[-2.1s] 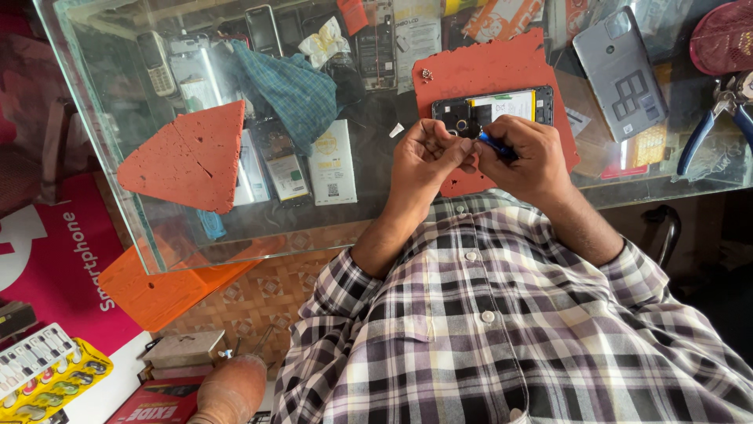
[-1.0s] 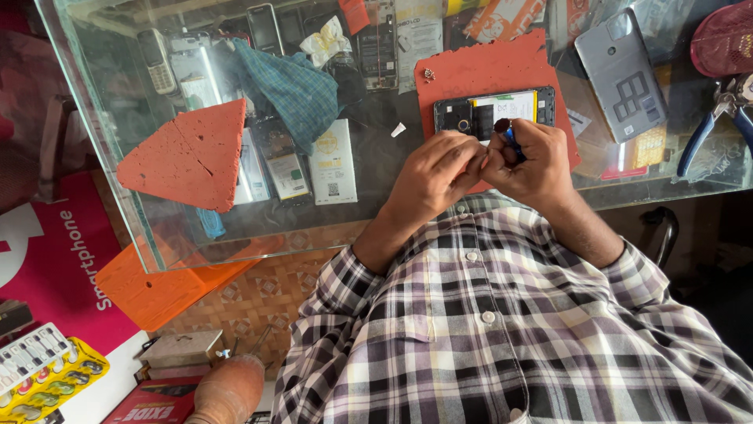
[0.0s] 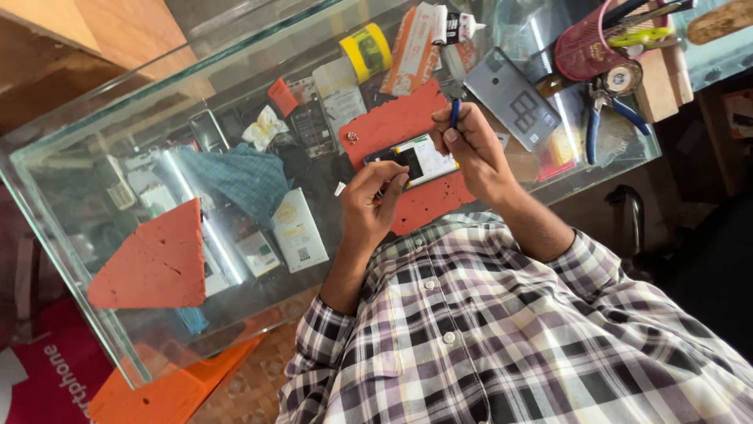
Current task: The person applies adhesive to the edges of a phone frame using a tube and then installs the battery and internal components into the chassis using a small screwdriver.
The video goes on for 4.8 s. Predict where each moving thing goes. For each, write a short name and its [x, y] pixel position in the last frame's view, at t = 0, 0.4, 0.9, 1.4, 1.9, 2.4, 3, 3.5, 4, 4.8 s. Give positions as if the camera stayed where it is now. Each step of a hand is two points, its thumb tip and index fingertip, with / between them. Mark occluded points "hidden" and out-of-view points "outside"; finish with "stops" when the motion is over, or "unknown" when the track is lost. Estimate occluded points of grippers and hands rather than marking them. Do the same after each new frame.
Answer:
blue precision screwdriver: [454, 115] [427, 152] [446, 148] [449, 150] [423, 140] [422, 133] [421, 136] [417, 131] stops
left hand: [406, 175]/[405, 170] [407, 171]/[400, 167] [420, 157]/[415, 154] [423, 158]/[417, 155] [414, 148]/[408, 144] [389, 165]/[412, 142] [392, 165]/[410, 144] [363, 117]/[358, 116] [371, 115]/[369, 118] [380, 148]/[364, 135]
right hand: [445, 135]/[440, 121] [413, 166]/[451, 135] [429, 155]/[470, 145] [435, 158]/[474, 146] [426, 144]/[433, 129] [431, 140]/[434, 123] [414, 141]/[431, 125] [410, 141]/[424, 121] [413, 143]/[429, 119] [409, 148]/[429, 131]

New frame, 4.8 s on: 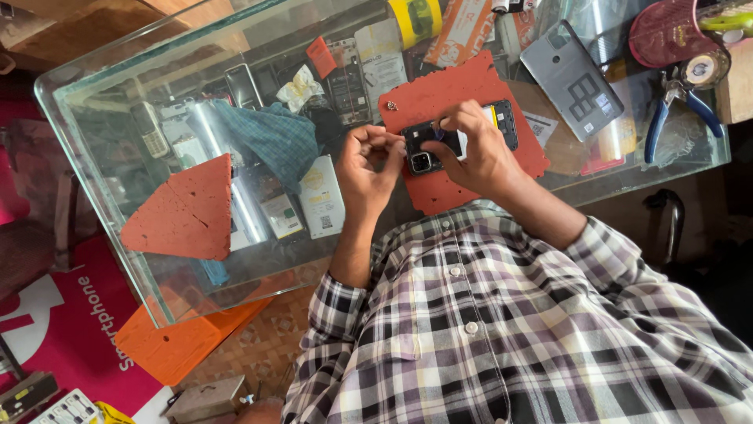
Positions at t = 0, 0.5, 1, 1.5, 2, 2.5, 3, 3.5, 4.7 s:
blue precision screwdriver: [439, 130] [462, 132] [456, 140] [447, 117] [442, 118] [444, 124] [441, 124] [440, 115] [440, 115]
left hand: [400, 145]/[384, 132] [427, 158]/[395, 142] [430, 155]/[397, 146] [428, 139]/[413, 111] [426, 142]/[411, 112] [375, 114]/[368, 103] [395, 110]/[388, 107] [385, 102]/[388, 105] [387, 100]/[385, 104]
right hand: [431, 146]/[452, 129] [451, 144]/[483, 126] [446, 152]/[477, 132] [454, 122]/[463, 110] [446, 124]/[458, 114] [432, 130]/[451, 113] [424, 136]/[442, 114] [428, 124]/[448, 102] [432, 124]/[453, 105]

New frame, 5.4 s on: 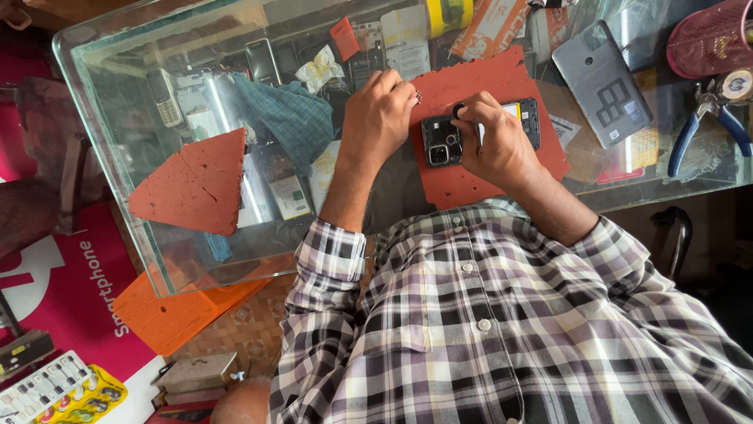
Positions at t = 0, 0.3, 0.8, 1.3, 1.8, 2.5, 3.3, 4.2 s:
blue precision screwdriver: [460, 114] [458, 115] [460, 113] [484, 162] [474, 168] [558, 112] [559, 102] [558, 93]
left hand: [412, 96]/[407, 100] [408, 91]/[406, 95] [408, 128]/[397, 116] [442, 170]/[431, 159] [445, 167]/[433, 158] [493, 140]/[514, 113] [502, 134]/[523, 97] [524, 157]/[524, 115]
right hand: [464, 116]/[468, 107] [461, 119]/[466, 111] [456, 120]/[470, 112] [473, 163]/[518, 155] [467, 170]/[497, 164] [556, 118]/[585, 111] [543, 102]/[585, 95] [535, 100]/[584, 84]

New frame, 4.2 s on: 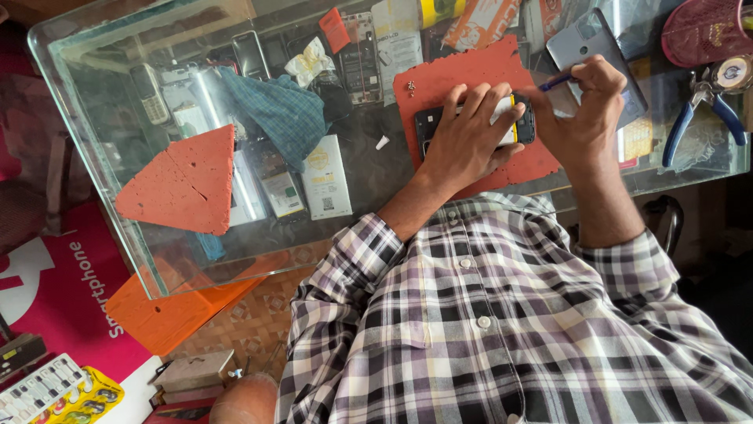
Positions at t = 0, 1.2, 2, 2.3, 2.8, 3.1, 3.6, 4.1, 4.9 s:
blue precision screwdriver: [555, 81] [545, 85] [565, 86] [604, 85] [594, 100] [585, 104] [577, 112] [567, 108] [556, 108]
opened black smartphone with exposed battery: [474, 126] [474, 125] [476, 125] [468, 128] [449, 135] stops
left hand: [520, 148]/[520, 104] [520, 145]/[519, 103] [521, 150]/[523, 104] [509, 155]/[511, 109] [399, 97]/[398, 90] [393, 95]/[391, 94] [401, 77]/[398, 78] [400, 83]/[396, 86] [403, 80]/[397, 78]
right hand: [532, 89]/[582, 71] [538, 91]/[580, 78] [545, 87]/[597, 76] [576, 85]/[641, 81] [565, 97]/[632, 97] [557, 102]/[622, 100] [550, 112]/[612, 105] [546, 121]/[605, 96] [537, 124]/[592, 93]

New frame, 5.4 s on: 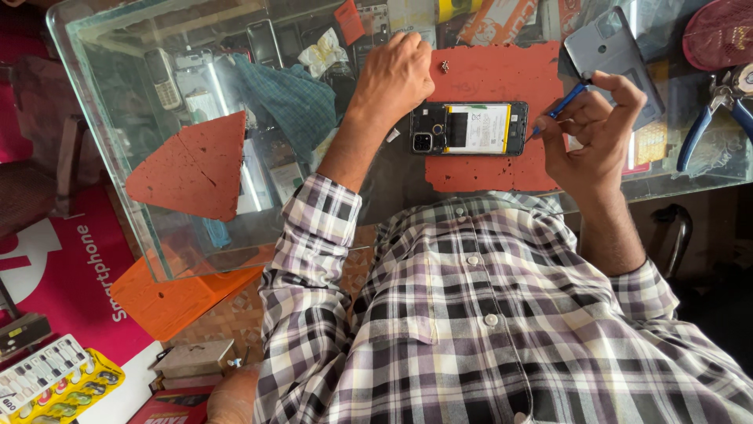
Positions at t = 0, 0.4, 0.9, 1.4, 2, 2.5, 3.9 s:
blue precision screwdriver: [562, 105] [545, 109] [534, 124] [507, 151] [524, 134] [528, 111] [523, 104]
left hand: [417, 65]/[414, 66] [404, 84]/[390, 80] [446, 151]/[418, 136] [463, 155]/[433, 138] [496, 136]/[473, 116] [484, 133]/[487, 101] [502, 158]/[479, 88]
right hand: [545, 116]/[597, 84] [531, 123]/[572, 84] [520, 130]/[576, 112] [489, 153]/[545, 150] [518, 137]/[553, 126] [530, 117]/[555, 112] [497, 117]/[542, 98]

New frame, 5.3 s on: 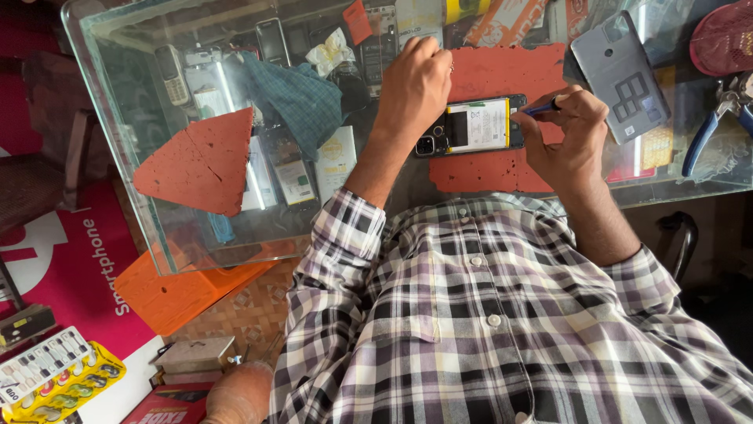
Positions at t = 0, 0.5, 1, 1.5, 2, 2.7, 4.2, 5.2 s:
blue precision screwdriver: [539, 108] [541, 111] [533, 110] [592, 116] [564, 159] [575, 154] [596, 151] [553, 148]
left hand: [444, 65]/[440, 70] [445, 67]/[438, 62] [441, 78]/[426, 66] [485, 146]/[466, 120] [506, 157]/[484, 127] [512, 151]/[491, 129] [515, 160]/[489, 138] [524, 146]/[504, 117]
right hand: [520, 114]/[565, 97] [525, 115]/[566, 101] [528, 113]/[558, 102] [570, 120]/[651, 116] [535, 159]/[603, 158] [550, 152]/[608, 150] [565, 146]/[635, 147] [546, 145]/[574, 155]

